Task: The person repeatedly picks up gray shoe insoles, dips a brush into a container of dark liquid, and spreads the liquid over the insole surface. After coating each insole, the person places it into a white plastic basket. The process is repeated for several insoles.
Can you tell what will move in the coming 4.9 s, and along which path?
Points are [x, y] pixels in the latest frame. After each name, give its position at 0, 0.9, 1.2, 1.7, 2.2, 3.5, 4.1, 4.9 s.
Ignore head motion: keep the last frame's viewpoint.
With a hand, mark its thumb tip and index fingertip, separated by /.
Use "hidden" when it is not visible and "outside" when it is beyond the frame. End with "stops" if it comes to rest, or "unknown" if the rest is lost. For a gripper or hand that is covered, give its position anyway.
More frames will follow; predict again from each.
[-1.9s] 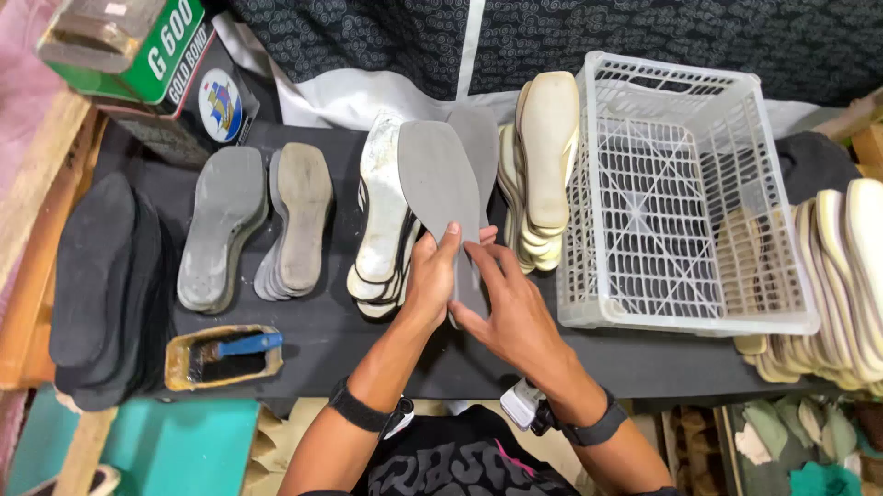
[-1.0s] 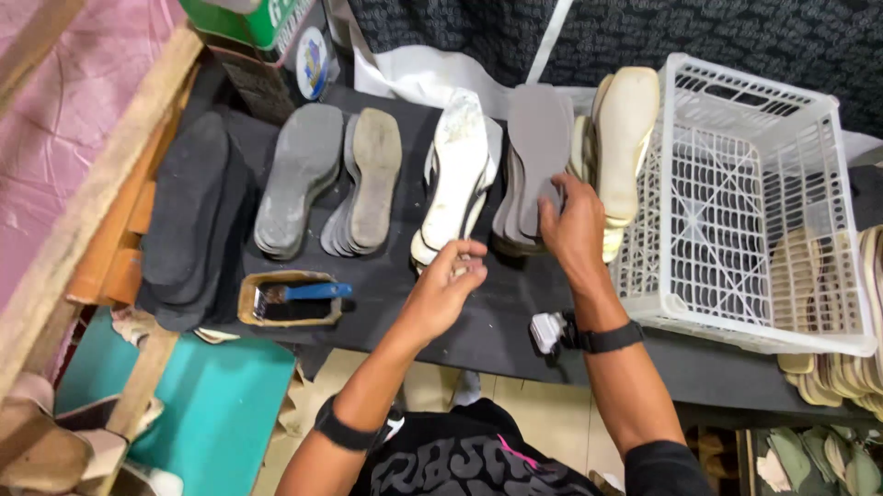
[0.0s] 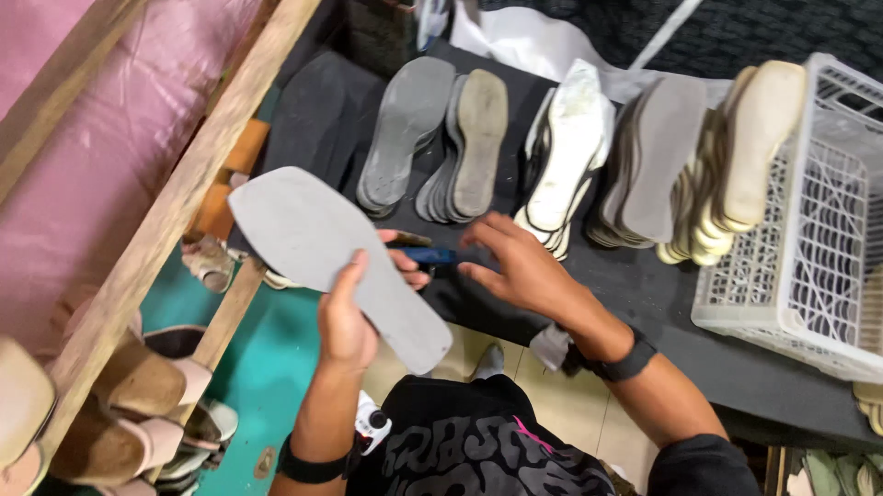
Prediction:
gray shoe insole: [345, 262] [290, 324] [296, 318] [322, 298] [360, 285] [516, 248] [568, 288] [554, 258]
blue-handled glue brush: [425, 256] [369, 266] [408, 271] [421, 267] [448, 255] [582, 280] [669, 298] [611, 355]
left hand: [359, 258]/[391, 237] [222, 322]/[312, 287] [230, 314]/[316, 281] [262, 291]/[346, 265] [304, 266]/[379, 242] [484, 212]/[542, 213] [539, 247]/[598, 261] [526, 208]/[592, 230]
right hand: [462, 275]/[460, 250] [367, 281]/[348, 265] [412, 277]/[402, 261] [431, 279]/[424, 261] [460, 262]/[456, 248] [593, 312]/[603, 299] [699, 306]/[698, 290] [614, 384]/[629, 370]

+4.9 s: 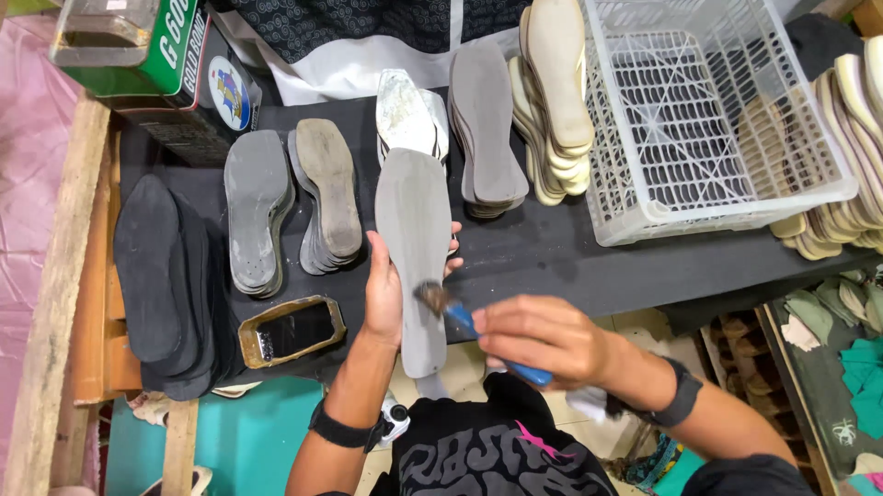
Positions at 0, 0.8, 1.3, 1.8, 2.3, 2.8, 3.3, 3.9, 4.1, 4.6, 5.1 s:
gray shoe insole: [418, 259] [483, 268] [558, 238] [600, 255] [600, 273] [564, 286] [515, 300] [479, 283] [486, 278] [464, 267] [478, 275]
blue-handled glue brush: [479, 331] [595, 191] [658, 274] [701, 261] [749, 210] [670, 312] [621, 229] [566, 275] [603, 201] [546, 345] [596, 220]
left hand: [365, 231]/[440, 216] [439, 239]/[503, 224] [516, 211]/[574, 194] [562, 229]/[608, 212] [573, 249]/[603, 231] [518, 263]/[568, 242] [479, 268]/[528, 253] [445, 255]/[500, 246] [452, 250]/[508, 237] [415, 239]/[485, 223] [439, 241]/[501, 227]
right hand: [485, 359]/[488, 341] [592, 193]/[602, 174] [658, 299]/[670, 284] [720, 261]/[710, 254] [743, 223]/[762, 207] [679, 317]/[676, 303] [626, 244]/[636, 226] [583, 274]/[571, 261] [614, 210]/[620, 190] [554, 367]/[554, 348] [591, 231]/[605, 214]

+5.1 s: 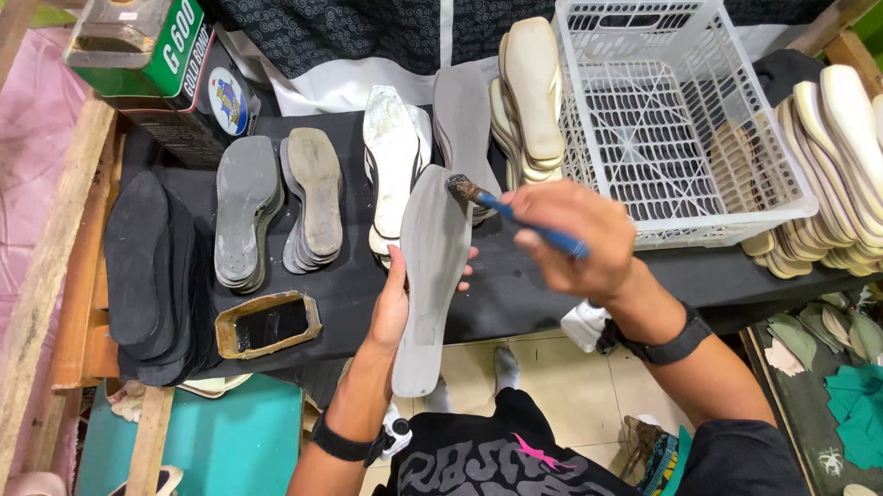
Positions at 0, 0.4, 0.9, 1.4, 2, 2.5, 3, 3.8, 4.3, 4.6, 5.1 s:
gray shoe insole: [430, 276] [408, 264] [403, 243] [401, 224] [425, 237] [478, 224] [560, 210] [535, 222] [561, 231] [529, 235] [536, 252]
blue-handled glue brush: [516, 216] [465, 357] [478, 278] [463, 316] [484, 289] [566, 336] [670, 342] [657, 329] [681, 276] [655, 365] [670, 285]
left hand: [392, 242]/[455, 232] [359, 236]/[429, 222] [369, 241]/[427, 216] [365, 234]/[428, 210] [392, 244]/[454, 228] [445, 231]/[499, 212] [537, 219]/[580, 198] [508, 237]/[549, 208] [535, 243]/[577, 216] [503, 254]/[547, 219] [507, 268]/[553, 235]
right hand: [514, 227]/[523, 210] [462, 380]/[470, 364] [492, 275]/[488, 262] [465, 328]/[472, 315] [499, 303]/[504, 286] [576, 351]/[572, 340] [674, 369]/[682, 350] [673, 346]/[669, 330] [698, 285]/[684, 272] [669, 393]/[672, 373] [683, 289]/[676, 270]

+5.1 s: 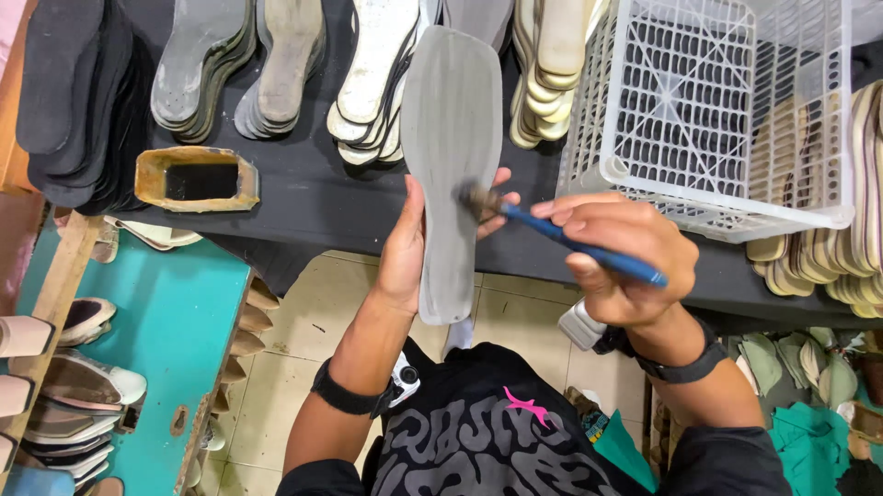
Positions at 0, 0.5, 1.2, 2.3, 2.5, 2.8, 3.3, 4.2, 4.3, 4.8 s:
gray shoe insole: [451, 168] [426, 169] [454, 192] [429, 200] [416, 184] [439, 179] [421, 167] [474, 205] [470, 202] [486, 211]
blue-handled glue brush: [559, 236] [513, 321] [521, 252] [470, 279] [470, 342] [516, 269] [480, 319] [569, 130] [537, 159] [567, 194]
left hand: [405, 173]/[484, 158] [380, 175]/[457, 157] [417, 191]/[485, 184] [398, 204]/[451, 199] [382, 191]/[438, 175] [404, 189]/[468, 175] [384, 177]/[447, 158] [442, 205]/[495, 217] [440, 200]/[491, 209] [450, 208]/[499, 228]
right hand: [570, 243]/[574, 220] [516, 347]/[516, 336] [515, 281]/[525, 262] [474, 298]/[477, 287] [474, 368]/[476, 353] [526, 277]/[520, 266] [481, 339]/[487, 325] [557, 151]/[571, 124] [532, 187]/[541, 163] [577, 195]/[564, 183]

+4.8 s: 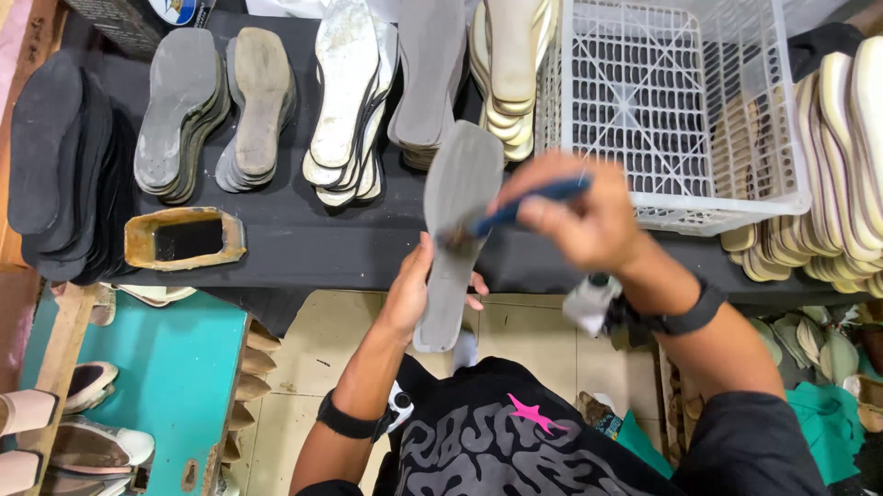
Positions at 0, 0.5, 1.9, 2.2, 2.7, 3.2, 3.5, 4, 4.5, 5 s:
gray shoe insole: [455, 231] [443, 232] [447, 231] [434, 224] [448, 233] [410, 225] [362, 224] [222, 209] [116, 194] [10, 251]
blue-handled glue brush: [516, 209] [466, 243] [531, 174] [499, 263] [541, 208] [456, 316] [367, 257] [94, 120] [102, 285] [102, 209]
left hand: [419, 233]/[471, 246] [413, 230]/[462, 245] [413, 228]/[468, 227] [405, 224]/[451, 220] [417, 229]/[459, 226] [376, 223]/[419, 213] [322, 227]/[374, 223] [185, 214]/[245, 213] [75, 215]/[143, 192] outside/[43, 242]
right hand: [526, 209]/[512, 200] [462, 273]/[466, 251] [523, 194]/[534, 171] [494, 284]/[498, 270] [539, 213]/[536, 199] [464, 335]/[457, 318] [391, 255]/[382, 250] [135, 124]/[145, 109] [151, 318]/[134, 299] [153, 225]/[132, 213]

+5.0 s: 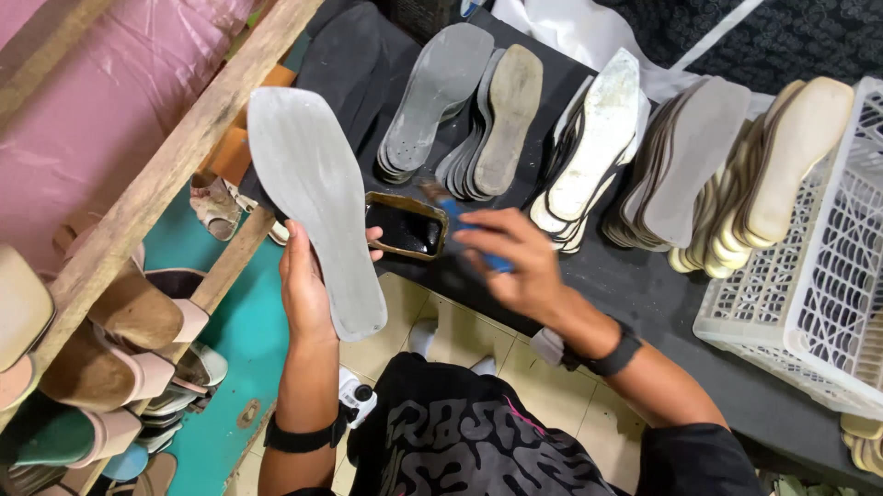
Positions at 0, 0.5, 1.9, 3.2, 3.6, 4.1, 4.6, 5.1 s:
gray shoe insole: [322, 207] [337, 194] outside outside outside [876, 187] [856, 194] outside
blue-handled glue brush: [464, 225] [416, 221] [543, 259] hidden hidden hidden hidden hidden
left hand: [286, 223]/[338, 203] [305, 210]/[354, 198] [660, 269]/[683, 274] outside outside outside outside [871, 179]/[847, 172]
right hand: [472, 246]/[468, 230] [445, 274]/[410, 247] [727, 374]/[723, 345] outside outside [771, 234]/[767, 229] [750, 233]/[746, 232] [779, 219]/[776, 219]

